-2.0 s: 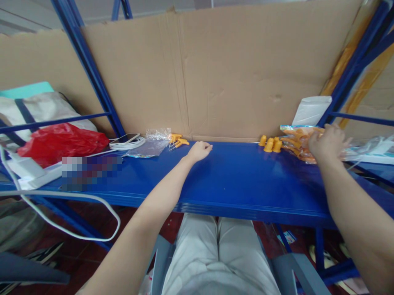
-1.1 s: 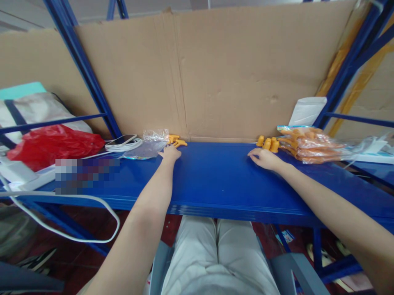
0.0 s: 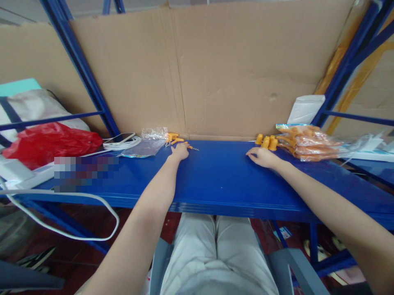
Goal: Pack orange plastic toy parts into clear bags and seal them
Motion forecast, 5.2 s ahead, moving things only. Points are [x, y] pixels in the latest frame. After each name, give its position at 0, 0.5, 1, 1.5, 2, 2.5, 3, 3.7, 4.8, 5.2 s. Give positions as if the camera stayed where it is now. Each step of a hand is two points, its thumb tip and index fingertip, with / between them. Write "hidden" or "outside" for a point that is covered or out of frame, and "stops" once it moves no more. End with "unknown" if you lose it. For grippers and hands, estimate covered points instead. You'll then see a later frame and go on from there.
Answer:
orange T-handle corkscrew: [188, 147] [192, 149] [199, 151] [203, 150] [203, 150] [204, 150] [204, 150] [209, 152] stops
orange plastic corkscrew sleeve: [273, 144] [273, 144] [273, 144] [273, 144] [273, 144] [273, 143] [274, 141] [273, 135] [232, 150] [232, 150]
left hand: [185, 151]/[191, 145] [186, 151]/[191, 144] [191, 148]/[194, 148] [194, 149]/[197, 149] [196, 150]/[198, 149] [199, 150]/[197, 145] [202, 153]/[199, 144] [204, 153]/[207, 148] stops
right hand: [249, 154]/[244, 157] [251, 153]/[247, 153] [267, 146]/[271, 139] [264, 149]/[266, 147] [265, 148]/[266, 145] [267, 148]/[271, 143] [272, 145]/[273, 142] [267, 137]/[271, 133] [229, 152]/[234, 147] [232, 152]/[234, 147]

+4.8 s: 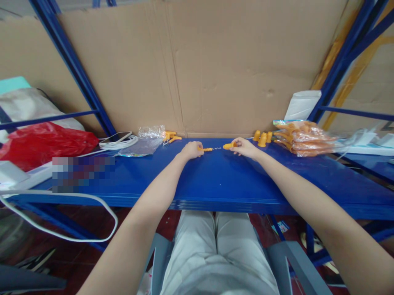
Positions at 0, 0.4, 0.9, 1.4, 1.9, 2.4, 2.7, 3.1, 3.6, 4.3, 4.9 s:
left hand: [201, 153]/[202, 151] [203, 152]/[205, 149] [204, 151]/[207, 148] [209, 147]/[207, 139] [208, 152]/[207, 148] stops
right hand: [227, 149]/[232, 144] [230, 149]/[232, 144] [231, 148]/[230, 142] [229, 147]/[228, 140] [229, 145]/[228, 142] [229, 145]/[229, 144] [228, 139]/[230, 150] stops

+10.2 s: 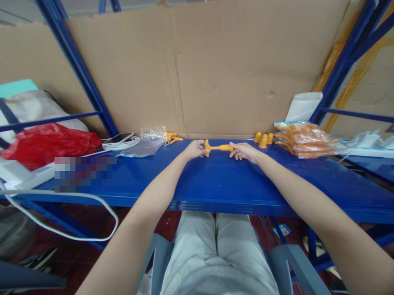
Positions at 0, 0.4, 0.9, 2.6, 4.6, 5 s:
orange T-handle corkscrew: [211, 148] [211, 148] [212, 148] hidden [246, 144] [246, 144]
orange plastic corkscrew sleeve: [226, 147] [227, 148] [226, 148] hidden [251, 150] [251, 150]
orange T-handle corkscrew: hidden hidden hidden [176, 139] hidden [192, 144]
right hand: [228, 143]/[229, 150] [228, 141]/[228, 149] [227, 153]/[223, 145] unknown

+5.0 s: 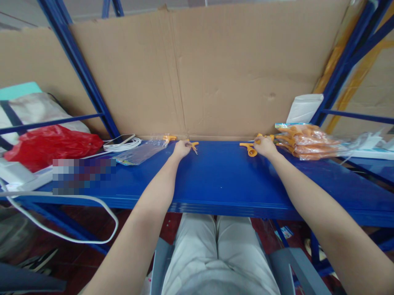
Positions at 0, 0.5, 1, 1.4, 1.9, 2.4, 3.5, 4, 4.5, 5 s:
orange T-handle corkscrew: [193, 146] [193, 146] [193, 147] [197, 149] [197, 149] [200, 152] [206, 152] [206, 152] [208, 153] [211, 153]
orange T-handle corkscrew: hidden hidden hidden [180, 151] [178, 153] [194, 141] stops
orange plastic corkscrew sleeve: [258, 142] [257, 142] [257, 142] [257, 142] [257, 142] [257, 142] [228, 152] stops
left hand: [188, 147]/[192, 145] [190, 149]/[195, 148] [188, 150]/[192, 148] [192, 153]/[199, 153] [192, 154]/[202, 147] [200, 152]/[206, 143] [206, 151]/[203, 150] [201, 152]/[199, 150] [204, 153]/[205, 151] [209, 154]/[205, 146]
right hand: [254, 143]/[253, 140] [254, 143]/[252, 141] [253, 144]/[252, 141] [253, 144]/[252, 141] [253, 144]/[251, 142] [253, 144]/[250, 142] [229, 156]/[222, 154] [232, 155]/[227, 150] stops

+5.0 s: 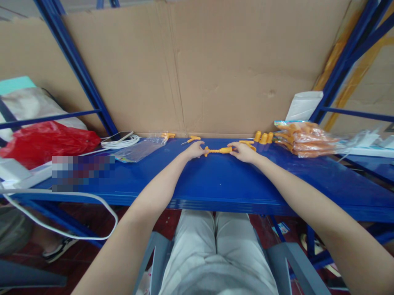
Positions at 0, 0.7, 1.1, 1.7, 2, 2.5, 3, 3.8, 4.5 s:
left hand: [208, 151]/[204, 143] [208, 152]/[207, 149] stops
right hand: [231, 152]/[225, 146] [230, 149]/[226, 144] [230, 145]/[229, 141] [230, 145]/[229, 141] [230, 144]/[229, 143] [230, 139]/[232, 146] [229, 144]/[231, 148] stops

